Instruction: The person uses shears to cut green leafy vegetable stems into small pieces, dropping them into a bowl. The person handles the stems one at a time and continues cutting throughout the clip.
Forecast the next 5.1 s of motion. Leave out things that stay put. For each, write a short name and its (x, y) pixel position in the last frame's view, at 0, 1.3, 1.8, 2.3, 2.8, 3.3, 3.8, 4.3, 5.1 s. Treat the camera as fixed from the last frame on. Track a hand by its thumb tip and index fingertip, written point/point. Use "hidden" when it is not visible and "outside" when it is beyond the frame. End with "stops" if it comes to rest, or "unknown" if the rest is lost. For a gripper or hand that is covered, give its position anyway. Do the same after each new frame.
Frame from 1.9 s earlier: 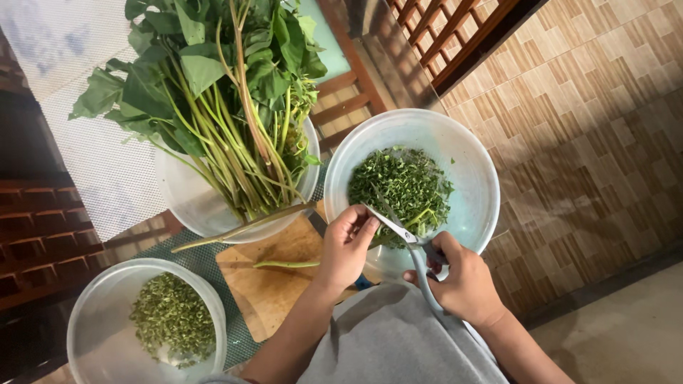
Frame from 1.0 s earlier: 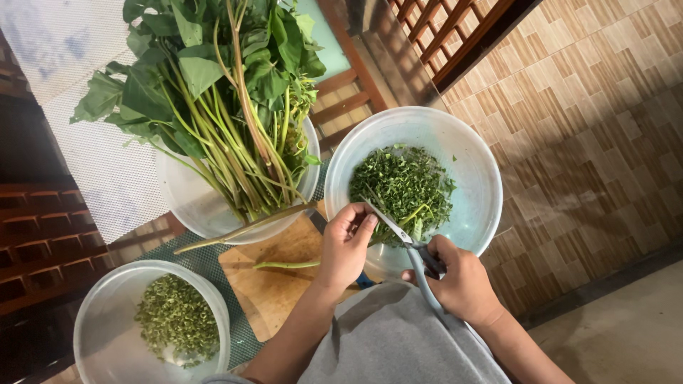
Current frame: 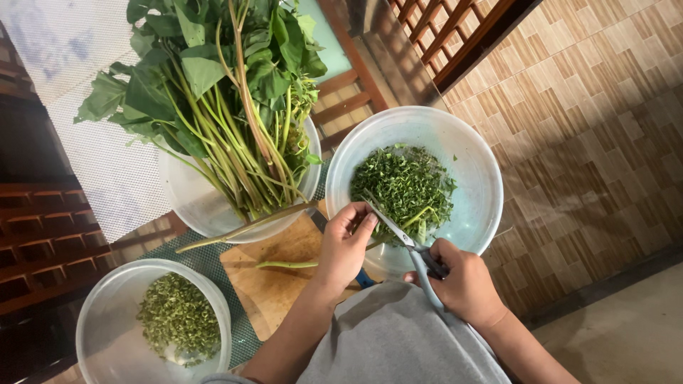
gray-handled shears: (411, 245) (416, 245) (415, 243) (417, 247) (425, 248) (422, 252) (423, 248) (408, 213) (417, 191)
long green leafy stem: (374, 243) (375, 234) (372, 234) (374, 233) (375, 227) (373, 226) (375, 230) (370, 250) (385, 240)
left hand: (376, 218)/(378, 214) (374, 216)/(376, 212) (371, 214)/(373, 208) (373, 215)/(374, 208) (377, 226)/(349, 177) (372, 219)/(352, 181) (375, 220)/(362, 189) (389, 232)/(388, 205) (392, 234)/(393, 213)
right hand: (405, 278)/(435, 265) (413, 282)/(440, 263) (412, 280)/(440, 266) (413, 274)/(442, 266) (426, 283)/(456, 260) (423, 288)/(449, 270) (423, 280)/(448, 272) (401, 241)/(407, 222) (402, 222)/(414, 207)

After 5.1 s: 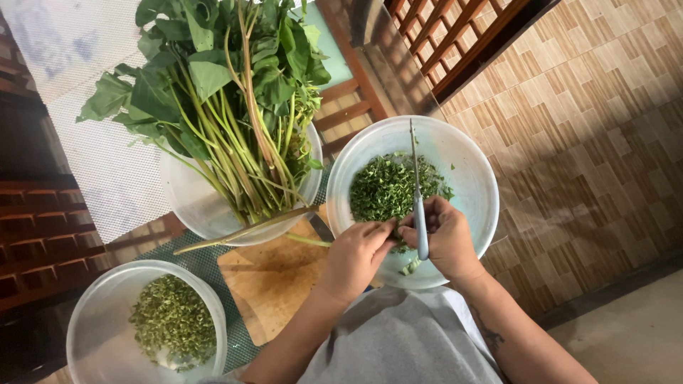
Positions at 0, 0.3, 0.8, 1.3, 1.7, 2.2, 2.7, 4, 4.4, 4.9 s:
gray-handled shears: (418, 201) (417, 200) (423, 221) (420, 246) (421, 247) (420, 248) (425, 246) (415, 247) (425, 248) (429, 248)
left hand: (393, 242)/(395, 221) (388, 244)/(389, 224) (376, 225)/(375, 214) (379, 227)/(377, 218) (380, 228)/(378, 221) (380, 228)/(377, 223) (379, 226)/(380, 220) (380, 221)/(378, 221) (382, 231)/(382, 223) (382, 232)/(378, 230)
right hand: (403, 230)/(415, 215) (400, 229)/(413, 215) (414, 255)/(434, 246) (416, 283)/(449, 267) (422, 283)/(455, 272) (417, 283)/(453, 271) (421, 281)/(453, 269) (410, 275)/(442, 271) (425, 287)/(456, 260) (429, 285)/(462, 262)

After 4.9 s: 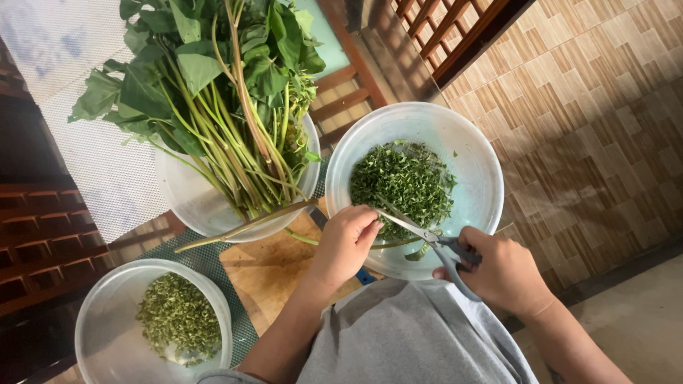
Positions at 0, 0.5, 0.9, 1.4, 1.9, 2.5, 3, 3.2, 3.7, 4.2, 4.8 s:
gray-handled shears: (430, 237) (430, 238) (428, 239) (433, 235) (413, 238) (420, 240) (427, 238) stops
left hand: (381, 223)/(377, 221) (382, 223)/(373, 226) (381, 220)/(378, 221) (379, 216)/(378, 214) (376, 210)/(370, 219) (377, 213)/(375, 215) (380, 214)/(368, 224) (382, 221)/(377, 220) (387, 226)/(384, 223) (384, 227)/(381, 223) (381, 221)/(378, 215)
right hand: (430, 275)/(464, 250) (432, 270)/(469, 258) (428, 277)/(462, 253) (429, 265)/(466, 257) (410, 273)/(442, 259) (417, 277)/(454, 261) (423, 267)/(458, 260) (428, 278)/(460, 250) (430, 272)/(461, 260) (431, 274)/(467, 252) (431, 281)/(459, 253)

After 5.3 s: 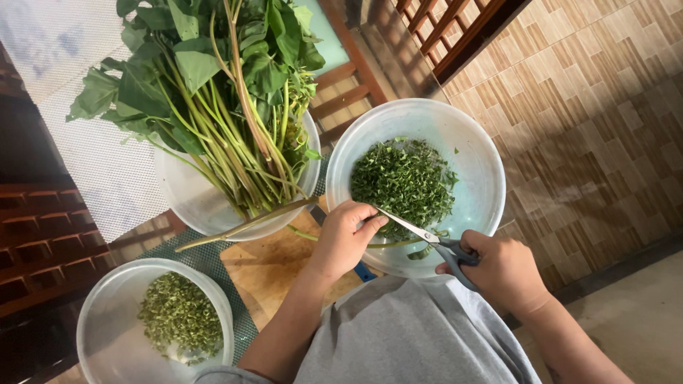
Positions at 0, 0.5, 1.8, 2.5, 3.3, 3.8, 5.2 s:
gray-handled shears: (432, 239) (421, 235) (392, 201) (406, 193) (421, 181) (425, 180) (421, 231)
left hand: (385, 220)/(377, 217) (376, 203)/(382, 197) (390, 215)/(399, 217) (388, 212)/(396, 200) (388, 216)/(387, 204) (390, 215)/(388, 207) (380, 206)/(380, 204)
right hand: (434, 269)/(470, 257) (418, 270)/(451, 252) (396, 226)/(412, 207) (398, 216)/(407, 202) (403, 210)/(418, 196) (404, 210)/(414, 195) (419, 262)/(453, 259)

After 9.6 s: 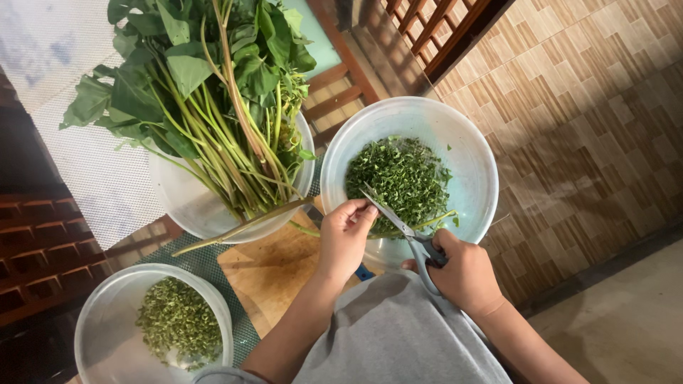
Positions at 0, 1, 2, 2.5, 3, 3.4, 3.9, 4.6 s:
gray-handled shears: (410, 234) (410, 236) (417, 241) (428, 241) (430, 241) (425, 241) stops
left hand: (376, 209)/(377, 205) (378, 211)/(378, 209) (381, 219)/(384, 217) (384, 221)/(380, 218) (384, 225)/(379, 220) (383, 221)/(379, 213) stops
right hand: (403, 264)/(440, 253) (406, 272)/(438, 259) (416, 276)/(444, 260) (427, 279)/(458, 253) (430, 274)/(461, 260) (423, 278)/(458, 255) (430, 268)/(463, 262) (425, 272)/(458, 260)

